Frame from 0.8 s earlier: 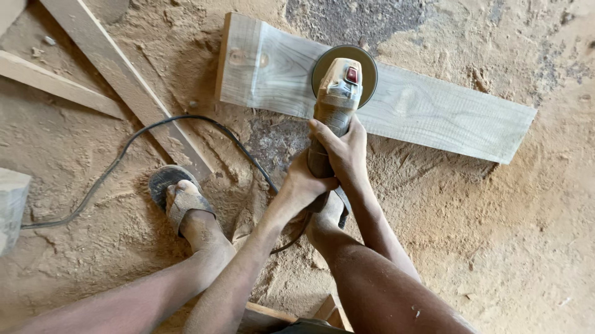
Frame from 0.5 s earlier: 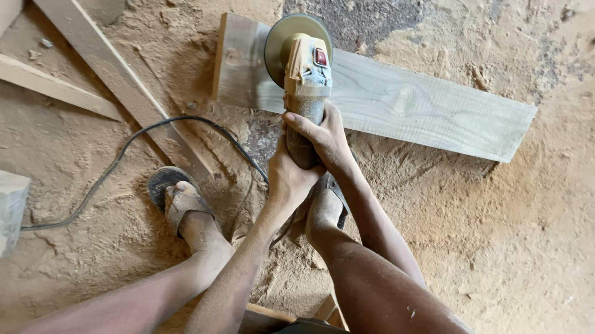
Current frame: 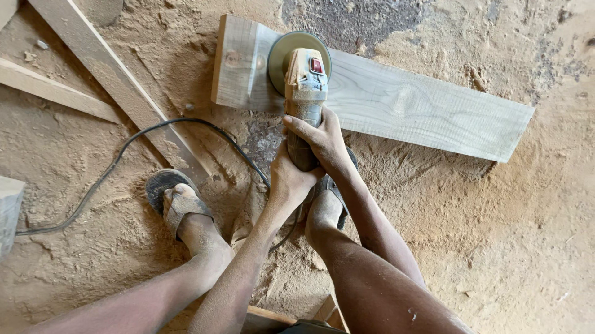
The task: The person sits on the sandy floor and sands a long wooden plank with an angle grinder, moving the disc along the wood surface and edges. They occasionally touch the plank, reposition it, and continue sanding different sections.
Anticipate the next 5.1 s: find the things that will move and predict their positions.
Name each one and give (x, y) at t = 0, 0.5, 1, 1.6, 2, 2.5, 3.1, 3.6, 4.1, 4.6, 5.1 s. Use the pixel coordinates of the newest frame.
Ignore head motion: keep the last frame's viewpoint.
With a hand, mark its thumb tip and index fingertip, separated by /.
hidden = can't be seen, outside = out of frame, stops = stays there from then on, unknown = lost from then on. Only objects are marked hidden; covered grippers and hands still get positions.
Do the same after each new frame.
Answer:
angle grinder with sanding disc: (304, 97) (310, 99) (309, 99) (371, 127) (362, 130) (360, 130) (351, 129) (332, 118) (304, 98) (302, 78) (310, 84)
left hand: (327, 168)/(297, 139) (332, 169)/(296, 141) (330, 170)/(302, 141) (272, 51)/(224, 7) (265, 48)/(227, 9) (251, 44)/(218, 5) (257, 38)/(227, 11) (245, 71)/(208, 35) (322, 175)/(301, 146) (321, 163)/(309, 128) (325, 169)/(312, 141)
right hand: (288, 120)/(291, 113) (295, 126)/(297, 113) (295, 120)/(299, 112) (350, 139)/(350, 131) (342, 143)/(342, 131) (340, 144)/(341, 132) (330, 144)/(331, 134) (315, 135)/(318, 122) (293, 112)/(292, 105) (289, 91)/(288, 85) (294, 105)/(300, 92)

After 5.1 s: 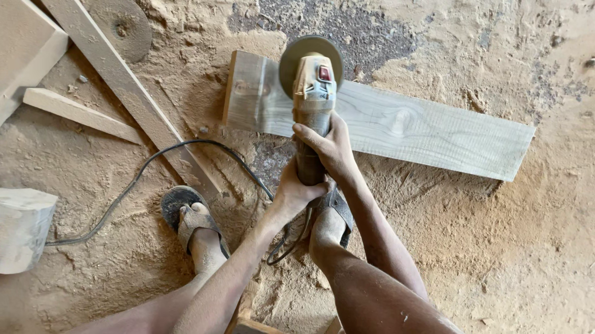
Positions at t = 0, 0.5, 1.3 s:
angle grinder with sanding disc: (312, 108) (302, 127) (298, 146)
left hand: (327, 186)/(316, 160) (328, 193)/(304, 166) (326, 211)/(302, 179)
right hand: (296, 127)/(302, 115) (287, 146)/(293, 137) (287, 169)/(293, 154)

